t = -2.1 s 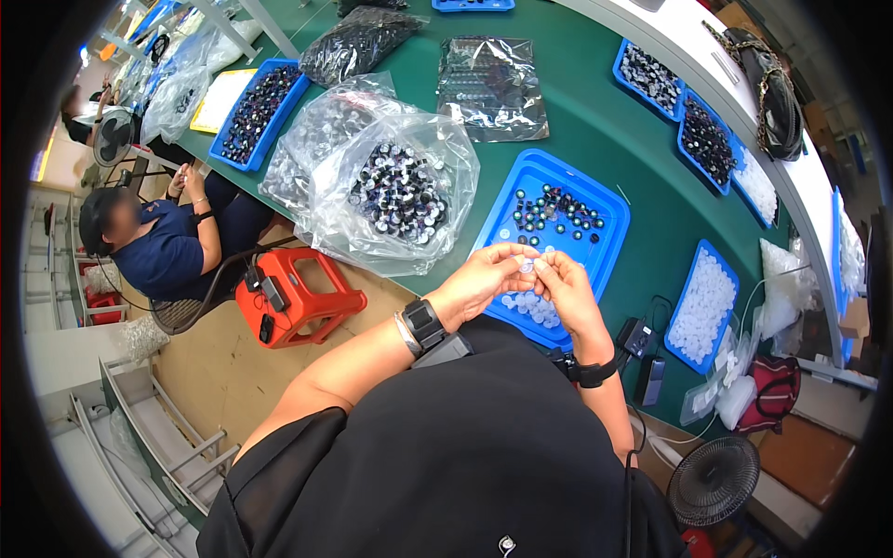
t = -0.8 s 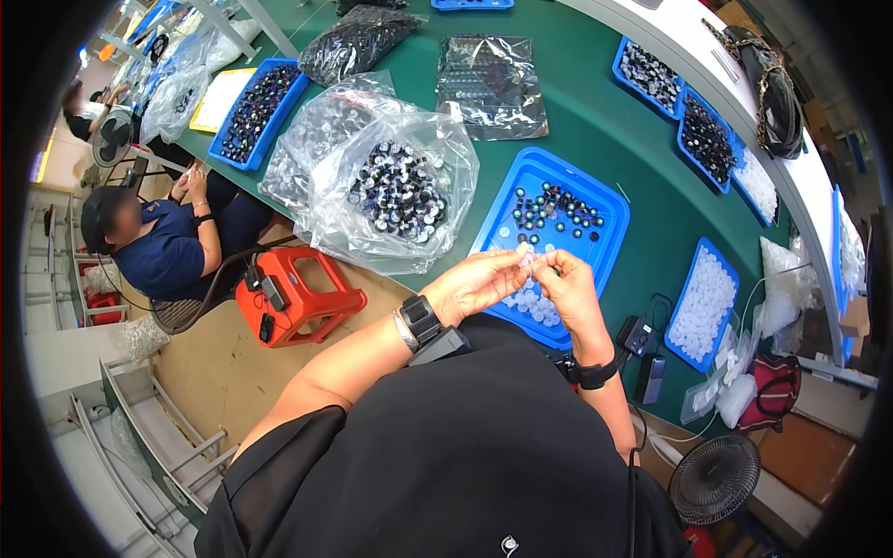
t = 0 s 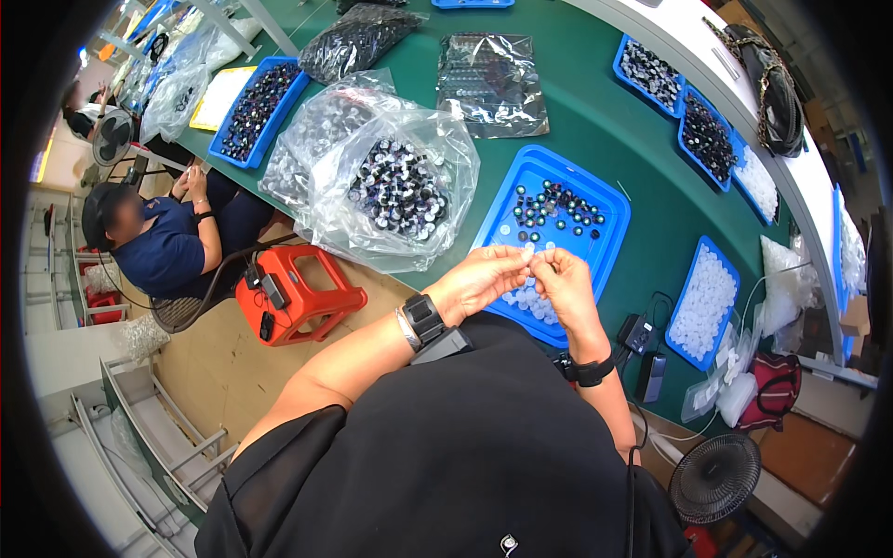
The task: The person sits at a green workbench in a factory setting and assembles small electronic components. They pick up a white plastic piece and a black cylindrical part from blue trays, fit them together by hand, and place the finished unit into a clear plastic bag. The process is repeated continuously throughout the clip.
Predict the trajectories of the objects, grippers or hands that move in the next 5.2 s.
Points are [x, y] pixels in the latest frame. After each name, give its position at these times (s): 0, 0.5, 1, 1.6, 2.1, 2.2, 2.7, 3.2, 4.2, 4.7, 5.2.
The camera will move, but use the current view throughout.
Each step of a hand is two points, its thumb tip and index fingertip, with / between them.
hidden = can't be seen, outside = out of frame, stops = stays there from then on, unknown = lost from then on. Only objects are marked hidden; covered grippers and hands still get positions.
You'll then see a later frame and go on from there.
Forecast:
white plastic cap: [527, 257] [526, 260] [525, 258] [525, 262] [529, 257] [534, 253] [542, 255] stops
left hand: [523, 252]/[529, 258] [526, 260]/[529, 259] [529, 267]/[522, 244] [526, 276]/[519, 262] [530, 266]/[523, 252] [531, 263]/[530, 254] [532, 253]/[536, 262] [537, 263]/[532, 257] stops
right hand: [533, 260]/[532, 268] [533, 262]/[531, 257] [535, 257]/[532, 255] [531, 260]/[534, 259] [533, 252]/[535, 253] [542, 249]/[544, 250] [549, 246]/[550, 247] [547, 243]/[542, 250] [549, 245]/[544, 254] stops

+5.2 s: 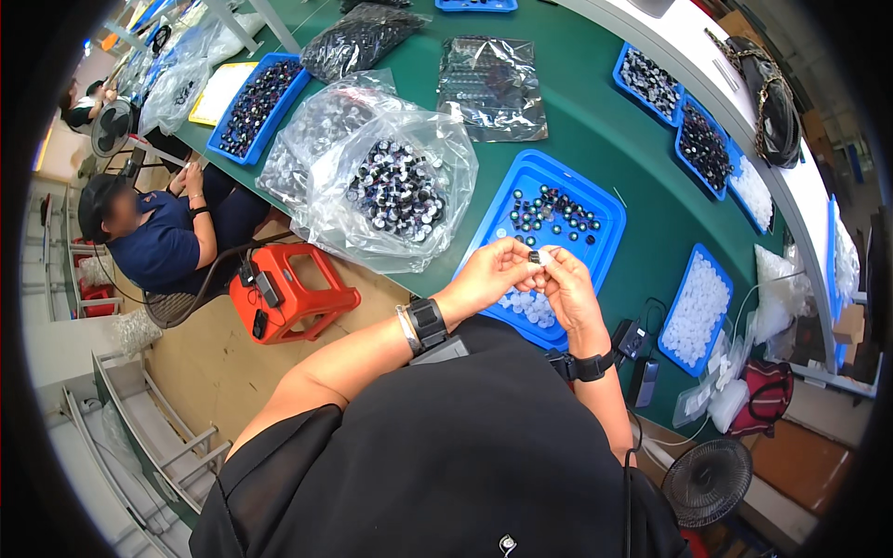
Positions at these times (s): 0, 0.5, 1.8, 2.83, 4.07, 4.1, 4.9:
left hand: [535, 265]/[534, 260] [534, 269]/[528, 259] [517, 250]/[530, 264] [503, 258]/[500, 256] [513, 227]/[521, 227] [513, 226]/[522, 227] [512, 238]/[523, 238]
right hand: [547, 253]/[540, 255] [544, 254]/[538, 257] [518, 266]/[525, 253] [532, 240]/[536, 239] [538, 247]/[534, 247] [542, 245]/[537, 245] [546, 259]/[547, 258]

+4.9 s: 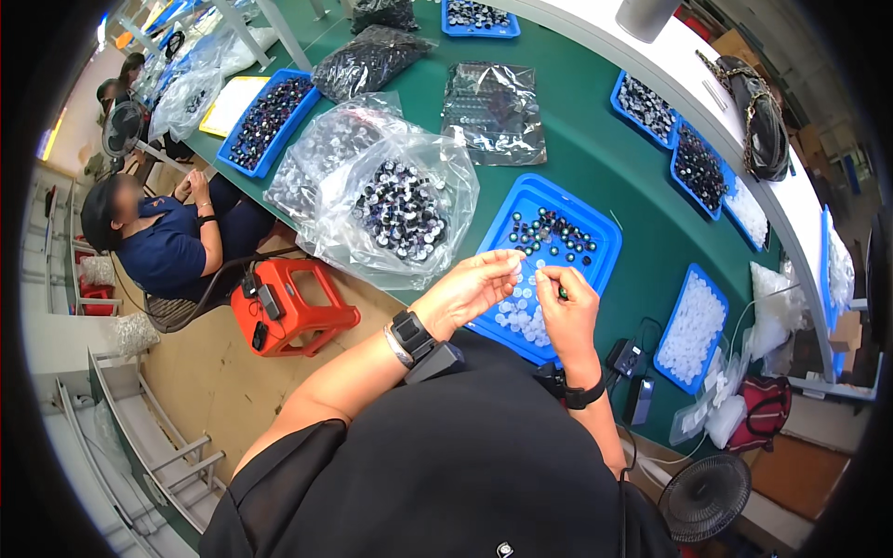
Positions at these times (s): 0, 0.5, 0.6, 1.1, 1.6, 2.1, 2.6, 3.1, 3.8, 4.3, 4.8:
black cylindrical component: [562, 293] [558, 294] [557, 293] [558, 293] [555, 294] [550, 295] [552, 295] [544, 292] [542, 291] [543, 289] hidden
left hand: [510, 256]/[521, 256] [506, 252]/[527, 264] [506, 252]/[528, 265] [507, 254]/[525, 267] [507, 255]/[524, 269] [509, 259]/[521, 271] [511, 262]/[516, 274] [513, 262]/[517, 276] [514, 263]/[516, 276] [512, 266]/[516, 279] [514, 268]/[521, 273]
right hand: [542, 277]/[543, 275] [539, 279]/[539, 278] [538, 279]/[539, 278] [538, 279]/[540, 278] [536, 280]/[536, 279] [533, 281]/[533, 278] [534, 282]/[534, 277] [531, 280]/[536, 279] [528, 285]/[533, 286] [529, 281]/[534, 285] [525, 281]/[522, 283]

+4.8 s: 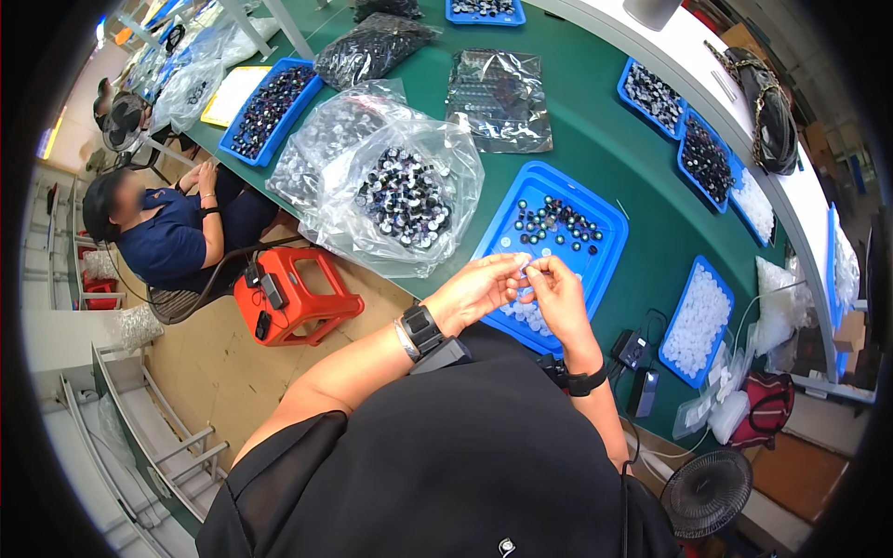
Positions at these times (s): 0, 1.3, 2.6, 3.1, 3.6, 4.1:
left hand: [520, 256]/[527, 261] [536, 280]/[524, 272] [533, 273]/[533, 269] [532, 276]/[531, 267] [530, 269]/[533, 267] [515, 253]/[532, 264]
right hand: [530, 269]/[528, 272] [540, 259]/[538, 263] [546, 256]/[544, 258] [543, 256]/[543, 265] [539, 257]/[541, 265] [524, 265]/[524, 249]

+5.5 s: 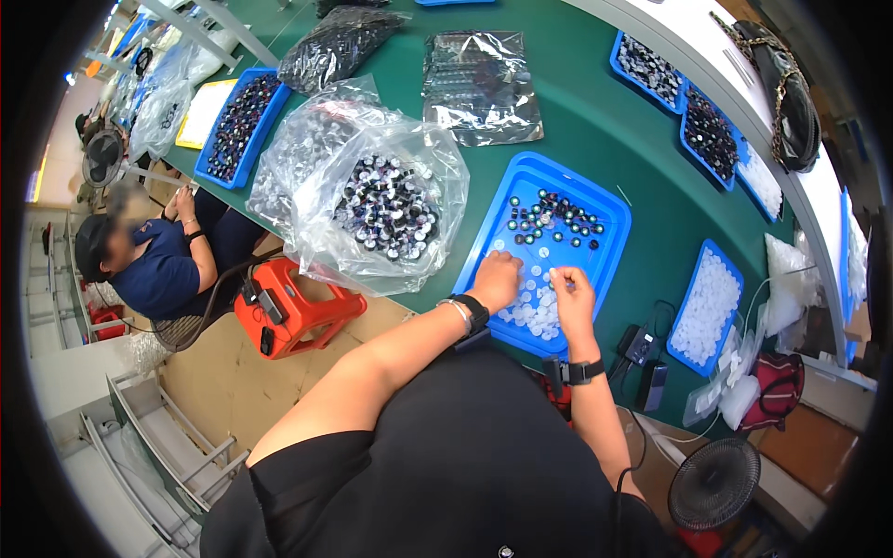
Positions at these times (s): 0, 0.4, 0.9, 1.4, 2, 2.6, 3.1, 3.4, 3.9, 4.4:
black cylindrical component: [571, 285] [564, 284] [552, 283] [560, 302] [561, 300] [555, 298] [545, 293] stops
left hand: [517, 278]/[517, 265] [518, 270]/[514, 260] [518, 266]/[529, 265] [504, 260]/[520, 266] [508, 255]/[525, 265] [514, 264]/[522, 276] stops
right hand: [553, 273]/[555, 275] [568, 284]/[566, 285] [540, 273]/[544, 273] [539, 285]/[542, 286] [541, 286]/[543, 288] [537, 281]/[541, 283] [530, 282]/[537, 282] stops

